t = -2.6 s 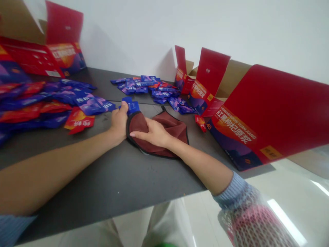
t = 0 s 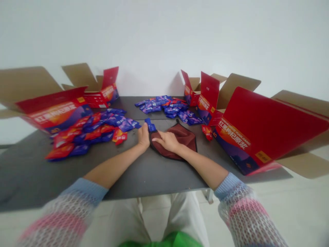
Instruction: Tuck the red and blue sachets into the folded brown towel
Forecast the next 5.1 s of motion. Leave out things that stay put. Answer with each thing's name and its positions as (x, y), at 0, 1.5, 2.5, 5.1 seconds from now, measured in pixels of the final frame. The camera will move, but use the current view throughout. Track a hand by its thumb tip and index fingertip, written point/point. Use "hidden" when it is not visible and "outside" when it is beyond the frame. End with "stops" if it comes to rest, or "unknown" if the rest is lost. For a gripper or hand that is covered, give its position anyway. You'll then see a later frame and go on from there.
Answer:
blue sachet: (150, 127) (160, 123) (102, 114) hidden
left hand: (145, 123)/(149, 130) (162, 137)/(160, 132) (97, 118)/(95, 117) (162, 101)/(160, 101)
right hand: (151, 139)/(154, 133) (163, 131)/(167, 130) (160, 132)/(162, 132) (153, 140)/(157, 138)

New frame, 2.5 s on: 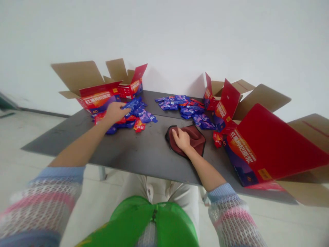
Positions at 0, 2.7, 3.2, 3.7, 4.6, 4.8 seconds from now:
blue sachet: (131, 107) hidden hidden (113, 115) stops
blue sachet: hidden hidden (167, 109) (168, 125) stops
left hand: (127, 109)/(125, 108) (180, 102)/(178, 102) (168, 109)/(168, 104) (165, 122)/(165, 126) (167, 121)/(168, 126) (166, 121)/(167, 125)
right hand: (173, 130)/(175, 130) (165, 136)/(169, 134) unknown

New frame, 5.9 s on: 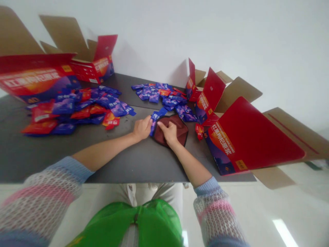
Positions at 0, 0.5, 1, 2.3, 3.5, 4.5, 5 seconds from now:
blue sachet: (155, 121) (156, 118) (153, 120) (155, 128) (157, 128) (154, 123) (154, 121)
left hand: (152, 119)/(151, 123) (150, 118)/(148, 124) (148, 114)/(147, 121) (157, 121)/(152, 127) (155, 121)/(153, 126) (153, 115)/(150, 124) (151, 114)/(148, 122)
right hand: (158, 122)/(159, 124) (147, 132)/(150, 131) (147, 132)/(150, 132) (163, 118)/(161, 124) (163, 122)/(166, 124) (158, 121)/(159, 128) (147, 130)/(152, 131)

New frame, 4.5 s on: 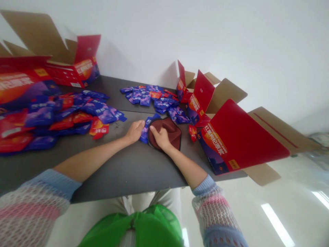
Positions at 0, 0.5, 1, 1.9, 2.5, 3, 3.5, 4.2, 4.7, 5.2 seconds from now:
brown towel with black trim: (165, 134) (163, 136) (164, 135) (163, 135) (165, 134) (165, 133) (167, 131) (172, 131) (166, 132) (159, 134)
blue sachet: (147, 128) (147, 126) (145, 128) (143, 121) (145, 122) (143, 121) (144, 121) (147, 122) (147, 126) (143, 126)
left hand: (146, 121)/(143, 129) (143, 120)/(141, 128) (144, 120)/(141, 127) (142, 120)/(143, 125) (146, 124)/(146, 123) (148, 126)/(147, 123) (144, 120)/(144, 120) (142, 120)/(143, 119) (140, 120)/(146, 119) (143, 121)/(146, 122)
right hand: (151, 126)/(152, 133) (140, 137)/(145, 137) (144, 131)/(147, 136) (140, 139)/(146, 140) (145, 133)/(150, 138) (148, 131)/(150, 131) (151, 129)/(155, 131) (162, 121)/(163, 125) unknown

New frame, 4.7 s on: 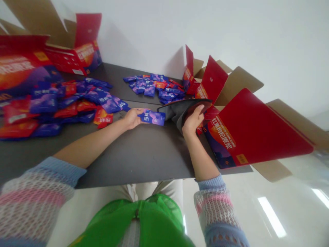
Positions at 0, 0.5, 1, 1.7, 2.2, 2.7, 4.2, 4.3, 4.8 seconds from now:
brown towel with black trim: (171, 124) (164, 125) (166, 124) (166, 128) (167, 128) (169, 129) (167, 132) stops
blue sachet: (152, 117) (148, 117) (143, 117) (146, 115) (148, 114) (149, 117) (152, 111) stops
left hand: (145, 111)/(151, 110) (147, 112)/(150, 113) (151, 117)/(150, 108) (148, 111)/(147, 106) (153, 118)/(154, 112) (154, 121)/(153, 113) (153, 116)/(147, 107) (154, 116)/(150, 107) (153, 114)/(153, 117)

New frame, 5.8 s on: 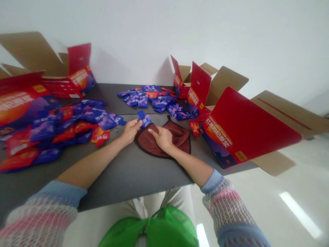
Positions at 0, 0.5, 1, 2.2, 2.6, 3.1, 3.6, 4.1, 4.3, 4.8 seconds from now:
brown towel with black trim: (163, 139) (164, 138) (164, 141) (169, 135) (170, 136) (167, 138) stops
blue sachet: (144, 121) (146, 122) (145, 125) (147, 123) (148, 122) (149, 124) (143, 126) (148, 128) (147, 125) (144, 126)
left hand: (145, 121)/(145, 124) (148, 128)/(149, 124) (144, 122)/(144, 124) (149, 125)/(151, 126) (151, 128)/(152, 128) (150, 131)/(149, 135) (143, 122)/(142, 125) (148, 130)/(147, 132) (148, 126)/(148, 129) (145, 123)/(145, 125)
right hand: (148, 129)/(153, 132) (147, 130)/(155, 134) (145, 138)/(154, 140) (156, 122)/(159, 125) (156, 123)/(163, 120) (149, 132)/(151, 133) (142, 142)/(153, 143) (148, 129)/(151, 130) (146, 133)/(151, 130) (143, 137)/(154, 140)

